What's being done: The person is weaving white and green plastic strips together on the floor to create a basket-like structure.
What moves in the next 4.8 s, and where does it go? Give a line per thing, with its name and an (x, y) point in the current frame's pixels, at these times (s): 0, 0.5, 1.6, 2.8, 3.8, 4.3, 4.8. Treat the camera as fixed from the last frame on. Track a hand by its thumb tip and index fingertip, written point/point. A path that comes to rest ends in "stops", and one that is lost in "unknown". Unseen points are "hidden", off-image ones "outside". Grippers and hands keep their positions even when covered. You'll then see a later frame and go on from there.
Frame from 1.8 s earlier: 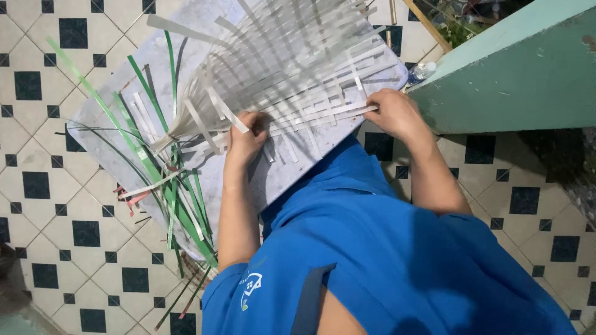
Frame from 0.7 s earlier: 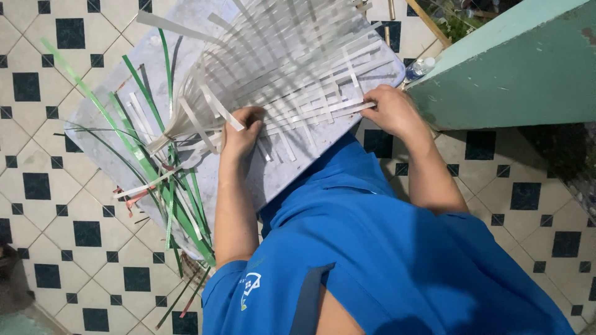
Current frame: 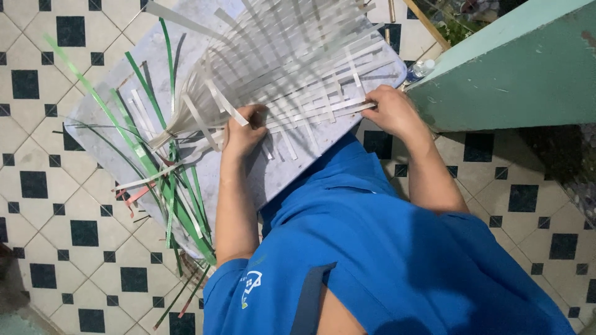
left hand: (265, 128)/(266, 109) (283, 133)/(268, 110) (271, 127)/(265, 109) (288, 136)/(268, 109) (295, 127)/(268, 108) (297, 135)/(268, 105) (291, 129)/(266, 106)
right hand: (362, 112)/(363, 103) (363, 113)/(364, 104) (361, 127)/(360, 128) (351, 119)/(352, 113) (332, 125)/(336, 125) (336, 114)/(334, 112) (331, 106)/(331, 103)

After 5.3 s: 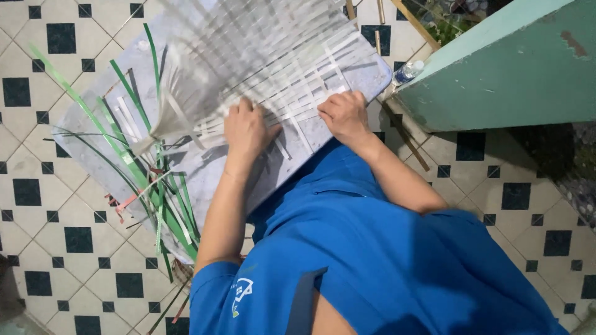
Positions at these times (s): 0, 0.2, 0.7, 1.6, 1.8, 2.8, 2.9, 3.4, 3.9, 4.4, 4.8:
left hand: (277, 130)/(260, 113) (282, 126)/(279, 107) (283, 126)/(286, 112) (304, 118)/(290, 109) (306, 117)/(289, 109) (308, 114)/(291, 107) (307, 115)/(291, 107) (308, 116)/(291, 107) (307, 117)/(292, 108) (304, 116)/(290, 107) (299, 116)/(291, 103)
right hand: (319, 111)/(321, 109) (318, 109)/(320, 109) (324, 112)/(322, 109) (320, 109)/(321, 110) (329, 111)/(327, 113) (329, 121)/(317, 112) (332, 118)/(319, 109) (339, 104)/(331, 99) (345, 82)/(340, 76) (346, 83)/(346, 75) (326, 90)/(329, 84)

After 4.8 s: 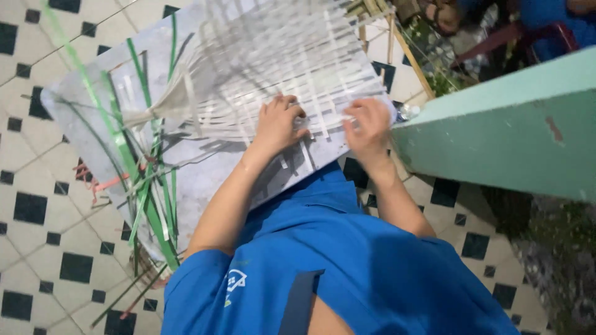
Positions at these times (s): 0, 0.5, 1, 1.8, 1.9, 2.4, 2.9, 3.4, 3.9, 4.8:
left hand: (307, 132)/(302, 118) (189, 78)/(191, 77) (291, 144)/(293, 102) (279, 148)/(285, 107) (278, 147)/(285, 107) (280, 146)/(285, 105) (281, 147)/(285, 104) (284, 145)/(287, 103) (286, 136)/(288, 103) (166, 91)/(151, 75)
right hand: (342, 116)/(345, 111) (296, 151)/(288, 140) (318, 141)/(303, 113) (338, 134)/(308, 104) (337, 132)/(307, 104) (334, 134)/(307, 104) (334, 125)/(311, 106) (331, 126)/(311, 104) (303, 122)/(304, 84) (276, 120)/(275, 93)

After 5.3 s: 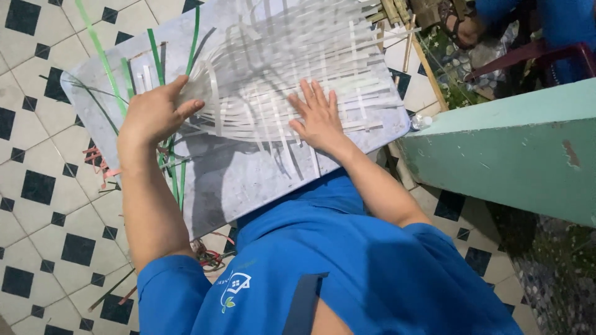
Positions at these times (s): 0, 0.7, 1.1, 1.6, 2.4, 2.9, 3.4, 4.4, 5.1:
white woven plastic strip panel: (287, 76) (287, 76) (291, 75) (290, 130) (290, 153) (282, 151) (285, 146) stops
left hand: (201, 101)/(184, 77) (222, 49)/(215, 41) (228, 28)/(223, 31) (229, 87)/(239, 86) (317, 147)/(328, 123) (268, 131)/(267, 111) (285, 141)/(278, 116) (293, 107)/(293, 106) (300, 108)/(301, 92)
right hand: (291, 121)/(288, 92) (290, 120)/(289, 93) (290, 121)/(290, 94) (308, 113)/(307, 88) (300, 74)/(295, 76) (296, 89)/(292, 84) (292, 92)/(294, 71) (331, 76)/(321, 62) (306, 88)/(295, 63)

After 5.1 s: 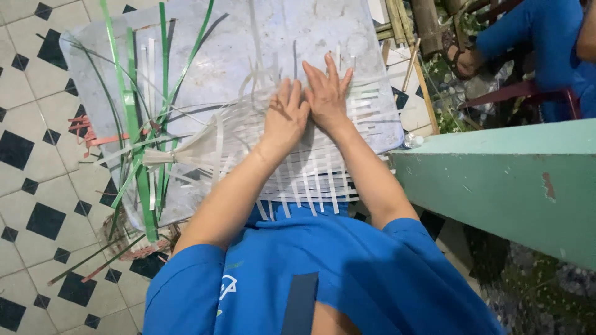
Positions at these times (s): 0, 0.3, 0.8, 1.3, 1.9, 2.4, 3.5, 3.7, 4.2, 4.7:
left hand: (301, 109)/(305, 93) (300, 108)/(306, 98) (301, 111)/(309, 95) (298, 117)/(303, 109) (296, 116)/(301, 111) (300, 116)/(302, 111) (298, 117)/(301, 115) (296, 119)/(301, 116) (296, 117)/(304, 110) (302, 118)/(304, 112)
right hand: (310, 91)/(303, 64) (310, 89)/(305, 66) (312, 83)/(312, 67) (312, 79)/(298, 53) (319, 59)/(293, 51) (301, 49)/(299, 52) (325, 73)/(321, 78) (323, 75)/(319, 80) (318, 78)/(318, 78) (320, 81)/(315, 78)

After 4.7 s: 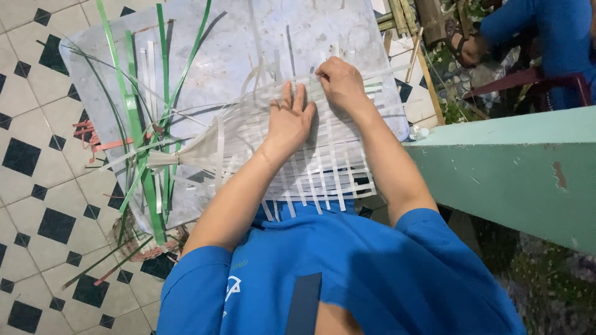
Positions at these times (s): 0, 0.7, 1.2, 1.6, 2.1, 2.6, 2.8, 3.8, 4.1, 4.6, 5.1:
left hand: (305, 115)/(308, 109) (305, 119)/(311, 107) (232, 80)/(235, 50) (257, 83)/(250, 89) (257, 81)/(258, 80) (274, 109)/(276, 110) (326, 117)/(327, 117) (330, 112)/(323, 111) stops

